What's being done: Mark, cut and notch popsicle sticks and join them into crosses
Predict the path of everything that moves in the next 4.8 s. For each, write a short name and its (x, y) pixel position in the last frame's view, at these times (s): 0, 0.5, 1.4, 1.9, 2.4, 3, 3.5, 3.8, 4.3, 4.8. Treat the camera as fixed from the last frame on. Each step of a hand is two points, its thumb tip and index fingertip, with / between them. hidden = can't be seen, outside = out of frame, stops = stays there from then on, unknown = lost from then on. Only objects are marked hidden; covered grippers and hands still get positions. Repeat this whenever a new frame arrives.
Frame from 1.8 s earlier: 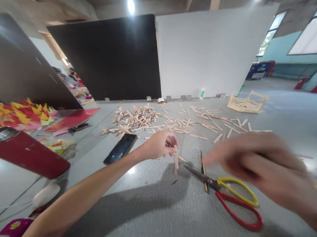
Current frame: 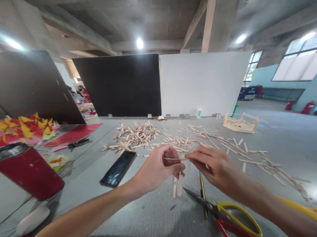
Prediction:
notched wooden popsicle stick: (174, 188) (174, 188) (174, 188) (174, 188) (174, 188) (174, 188) (174, 188) (190, 162) (190, 145) (189, 148)
notched wooden popsicle stick: (175, 159) (185, 154) (174, 140) (182, 151) (182, 155) (177, 155) (186, 153) (187, 155) (190, 165) (191, 172)
notched wooden popsicle stick: (180, 179) (184, 177) (183, 153) (183, 141) (188, 149) (186, 155) (181, 150) (181, 148) (184, 153) (186, 157)
left hand: (191, 166)/(177, 161) (187, 157)/(176, 160) (170, 146)/(173, 144) (177, 152)/(181, 141) (184, 156)/(186, 151) (187, 161)/(185, 157) (182, 156)/(180, 153) (178, 155)/(179, 153) (177, 158)/(182, 158) (178, 158)/(184, 159)
right hand: (192, 162)/(184, 161) (182, 174)/(183, 168) (183, 170)/(184, 175) (193, 155)/(194, 162) (193, 157)/(196, 166) (188, 159)/(190, 165) (196, 147)/(191, 154) (186, 167)/(189, 167) (197, 147)/(193, 150) (197, 151)/(192, 154)

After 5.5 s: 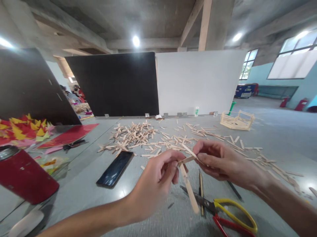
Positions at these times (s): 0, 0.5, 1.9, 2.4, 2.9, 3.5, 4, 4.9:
notched wooden popsicle stick: (191, 152) (196, 153) (189, 165) (179, 162) (179, 165) (180, 174) (186, 175) (178, 177)
notched wooden popsicle stick: (190, 188) (194, 192) (178, 164) (187, 167) (176, 172) (188, 167) (194, 166) hidden
notched wooden popsicle stick: (186, 160) (187, 162) (188, 157) (185, 170) (184, 181) (185, 170) (193, 184) (186, 174)
left hand: (178, 161)/(186, 164) (181, 162)/(187, 168) (191, 168)/(179, 167) (195, 173)/(181, 171) (193, 173)/(182, 175) (187, 160)/(179, 162) (186, 161)/(184, 163) (186, 166)/(180, 182)
right hand: (195, 155)/(197, 159) (195, 158)/(198, 160) (186, 170)/(193, 175) (185, 168)/(191, 172) (186, 186)/(183, 160) (181, 181)/(180, 169) (191, 172)/(187, 171) (204, 175)/(193, 178)

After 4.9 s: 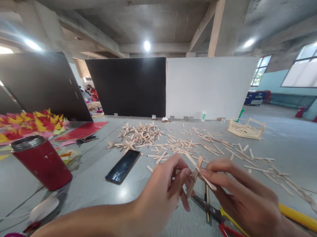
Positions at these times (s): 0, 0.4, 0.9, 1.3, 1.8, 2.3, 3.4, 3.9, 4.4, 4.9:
notched wooden popsicle stick: (201, 171) (200, 172) (195, 163) (193, 164) (196, 164) (202, 193) (205, 180) (193, 174) (192, 165) (191, 166)
notched wooden popsicle stick: (195, 176) (195, 178) (200, 166) (197, 167) (196, 175) (201, 190) (202, 188) (202, 185) (204, 167) (198, 170)
left hand: (196, 168)/(189, 183) (197, 168)/(191, 184) (196, 167)/(189, 182) (197, 169)/(188, 184) (190, 169)/(196, 178) (187, 180)/(199, 190) (190, 182)/(203, 190) (192, 175)/(198, 185) (196, 181)/(179, 155) (202, 178)/(182, 154)
right hand: (213, 179)/(202, 180) (219, 185)/(203, 180) (218, 187)/(200, 183) (215, 192)/(197, 188) (209, 175)/(212, 180) (209, 194)/(216, 198) (208, 185)/(212, 191) (207, 185)/(204, 190) (200, 176)/(201, 194) (202, 167)/(200, 193)

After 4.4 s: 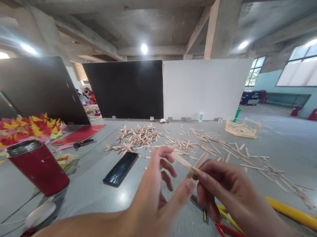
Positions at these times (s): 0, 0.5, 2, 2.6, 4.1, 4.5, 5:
notched wooden popsicle stick: (186, 164) (186, 165) (186, 177) (184, 179) (186, 174) (188, 173) (186, 164)
notched wooden popsicle stick: (198, 165) (192, 169) (197, 172) (198, 173) (196, 167) (196, 168) (193, 164)
left hand: (189, 179)/(174, 155) (195, 176)/(178, 154) (198, 184)/(201, 176) (200, 185)/(197, 182) (206, 188)/(194, 176) (199, 181)/(195, 196) (195, 173)/(190, 191)
right hand: (193, 174)/(195, 192) (196, 166)/(195, 191) (197, 178)/(207, 203) (198, 182)/(210, 211) (196, 165)/(204, 188) (196, 162)/(202, 184) (193, 174)/(195, 182)

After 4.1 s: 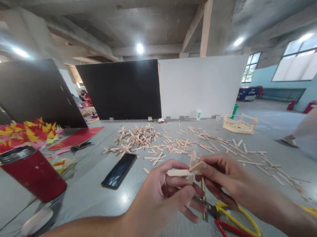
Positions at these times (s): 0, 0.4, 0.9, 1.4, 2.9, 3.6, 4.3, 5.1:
notched wooden popsicle stick: (182, 173) (184, 173) (183, 163) (182, 164) (185, 170) (186, 160) (186, 163) (192, 190)
notched wooden popsicle stick: (192, 166) (192, 167) (190, 163) (189, 162) (182, 167) (185, 156) (184, 165) (190, 192)
left hand: (202, 187)/(190, 175) (196, 180)/(192, 195) (192, 172)/(187, 191) (190, 172)/(185, 191) (179, 158)/(175, 178) (182, 162)/(184, 154) (195, 182)/(188, 158) (196, 182)/(185, 193)
right hand: (191, 164)/(201, 187) (192, 161)/(199, 183) (190, 173)/(192, 181) (201, 179)/(190, 170) (191, 170)/(185, 171) (195, 161)/(195, 172) (197, 164)/(191, 169) (192, 168)/(195, 175)

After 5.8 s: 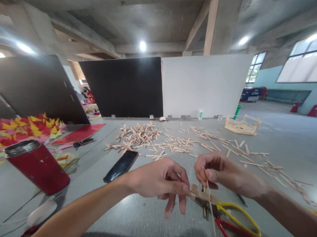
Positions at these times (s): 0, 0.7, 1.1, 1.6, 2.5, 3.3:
scissors with red and yellow handles: (216, 211) (216, 211) (216, 211) (217, 211) (222, 190) (235, 181)
notched wooden popsicle stick: (210, 204) (194, 163) (193, 179) (193, 177) (201, 191) (216, 185)
notched wooden popsicle stick: (203, 196) (180, 189) (176, 212) stops
notched wooden popsicle stick: (195, 192) (178, 187) (171, 200) stops
left hand: (199, 191)/(185, 198) (173, 185)/(171, 187) (187, 165)/(191, 165) (189, 163)/(178, 164) (194, 175)/(191, 179) (173, 181)/(169, 179)
right hand: (207, 175)/(205, 183) (199, 144)/(205, 155) (192, 158)/(199, 168) (233, 224)/(223, 219) (209, 200)/(208, 201) (222, 180)/(230, 192)

